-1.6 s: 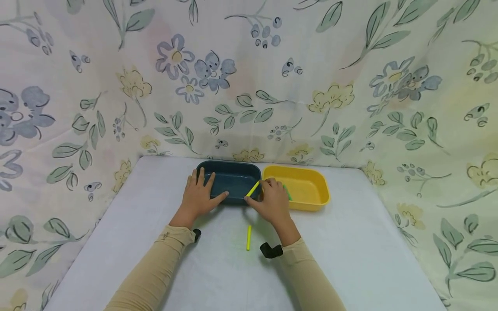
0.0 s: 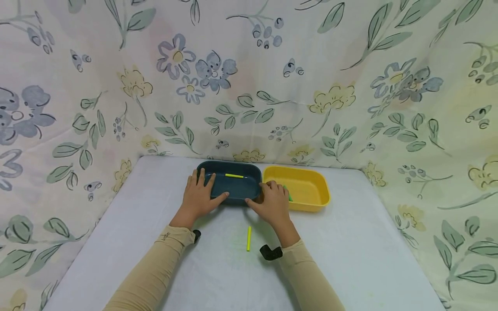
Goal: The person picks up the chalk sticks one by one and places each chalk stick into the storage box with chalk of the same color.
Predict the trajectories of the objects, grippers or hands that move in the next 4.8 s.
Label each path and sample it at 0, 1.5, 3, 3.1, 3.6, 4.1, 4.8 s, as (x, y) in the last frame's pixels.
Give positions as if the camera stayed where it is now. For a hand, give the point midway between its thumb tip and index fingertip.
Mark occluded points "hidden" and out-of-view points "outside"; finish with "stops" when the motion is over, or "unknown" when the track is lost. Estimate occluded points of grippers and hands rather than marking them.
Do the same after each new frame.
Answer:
yellow chalk stick: (249, 238) (249, 238) (247, 239) (247, 238) (244, 228) (243, 218) (246, 201)
right hand: (252, 193) (246, 236) (247, 242) (246, 240) (244, 230) (244, 219) (250, 201)

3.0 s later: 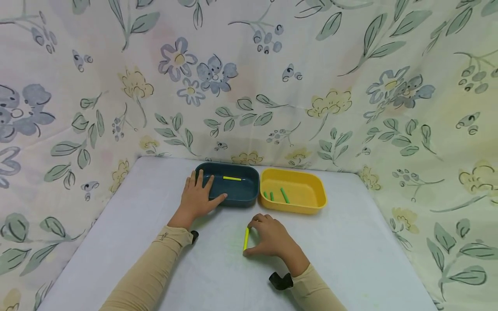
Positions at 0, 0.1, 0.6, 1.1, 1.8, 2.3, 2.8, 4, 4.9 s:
yellow chalk stick: (246, 239) (246, 238) (244, 228) (243, 218) (248, 201) (249, 191) (250, 191) (216, 188) (216, 188)
right hand: (245, 243) (244, 241) (242, 231) (243, 220) (248, 202) (252, 192) (252, 192) (252, 194) (261, 199)

